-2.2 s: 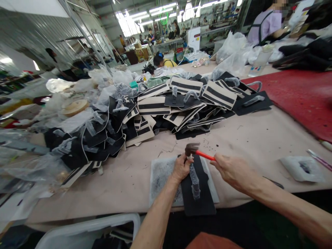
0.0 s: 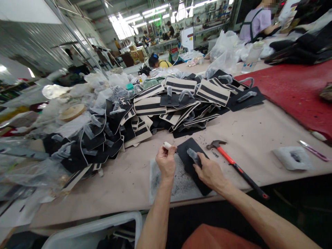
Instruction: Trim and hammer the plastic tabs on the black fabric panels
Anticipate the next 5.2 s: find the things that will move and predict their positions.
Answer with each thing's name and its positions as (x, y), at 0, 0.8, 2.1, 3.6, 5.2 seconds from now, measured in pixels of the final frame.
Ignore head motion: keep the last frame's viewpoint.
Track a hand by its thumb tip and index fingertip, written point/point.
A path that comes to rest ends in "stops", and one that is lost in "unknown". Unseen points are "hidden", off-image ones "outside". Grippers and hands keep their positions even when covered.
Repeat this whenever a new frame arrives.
red-handled claw hammer: (234, 166) (234, 166) (225, 140) (232, 166) (232, 166)
small white punch tool: (168, 146) (185, 148) (191, 151) (190, 152) (162, 158)
black fabric panel with wrapped handle: (197, 165) (201, 178) (202, 178) (202, 180) hidden
left hand: (173, 146)/(172, 147) (187, 148)/(187, 148) (193, 154)/(195, 153) (193, 155)/(195, 151) unknown
right hand: (197, 164)/(196, 155) (194, 171)/(196, 165) (222, 150)/(227, 157) (200, 166)/(192, 160) (169, 161)/(164, 157)

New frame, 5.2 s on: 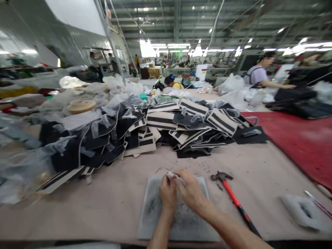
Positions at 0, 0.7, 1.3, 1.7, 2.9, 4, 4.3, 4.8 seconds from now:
red-handled claw hammer: (236, 201) (236, 201) (236, 201) (236, 201) (236, 201) (226, 177) (227, 174) (241, 199)
small white punch tool: (171, 176) (174, 172) (173, 174) (181, 169) (198, 173) stops
black fabric panel with wrapped handle: hidden (212, 142) (205, 203) (206, 207) stops
right hand: (178, 181)/(174, 175) (213, 145)/(212, 148) (212, 196)/(211, 192) (208, 196)/(197, 189) (223, 194)/(220, 185) (231, 179)/(237, 185) (231, 177)/(235, 184) (230, 193)/(230, 189)

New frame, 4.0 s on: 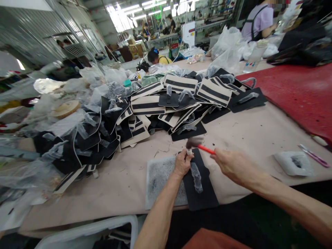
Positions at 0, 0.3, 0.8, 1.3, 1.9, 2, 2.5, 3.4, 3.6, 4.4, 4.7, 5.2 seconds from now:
red-handled claw hammer: (212, 151) (214, 149) (231, 166) (235, 171) (235, 171) (235, 171) (235, 171) (235, 171) (235, 170) (221, 144) (216, 150) (227, 158)
small white punch tool: (189, 152) (189, 152) (188, 152) (188, 147) (172, 149) (176, 149) (182, 148) (189, 151) stops
left hand: (192, 155)/(193, 154) (191, 155)/(193, 153) (192, 155)/(192, 153) (196, 144)/(188, 145) (179, 149)/(177, 149) (182, 148)/(181, 148) (186, 148)/(186, 148) (192, 153)/(193, 152) stops
right hand: (215, 153)/(221, 158) (215, 152)/(220, 157) (220, 164)/(220, 159) (195, 171)/(188, 168) (198, 170)/(197, 158) (198, 173)/(197, 161) (195, 173)/(194, 168) (201, 169)/(200, 161) (226, 166)/(227, 162) (217, 152)/(221, 157) (216, 153)/(222, 158) (223, 157)/(227, 166)

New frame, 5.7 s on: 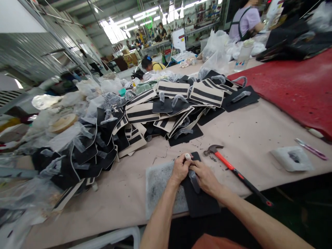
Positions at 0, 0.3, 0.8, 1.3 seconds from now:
small white punch tool: (187, 157) (171, 141) (163, 167) (163, 169)
black fabric panel with wrapped handle: (199, 185) (199, 183) (209, 173) (194, 176)
left hand: (190, 161)/(192, 156) (180, 143)/(178, 142) (167, 167)/(168, 167) (167, 168)/(168, 168)
right hand: (195, 174)/(187, 169) (195, 172)/(188, 171) (204, 158)/(198, 162) (189, 160)/(184, 155)

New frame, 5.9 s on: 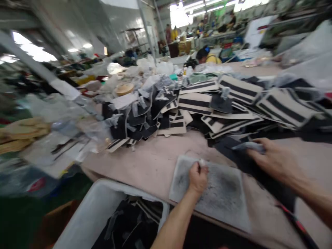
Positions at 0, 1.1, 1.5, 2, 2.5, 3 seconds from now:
red-handled claw hammer: (288, 213) (288, 213) (288, 213) (288, 213) (287, 207) (305, 184)
small white punch tool: (202, 164) (228, 162) (226, 162) (228, 163) (232, 169) (234, 171)
left hand: (208, 166)/(206, 170) (234, 164)/(230, 162) (231, 164)/(228, 162) (234, 168)/(232, 168) (236, 173)/(238, 172) (237, 175)/(239, 172)

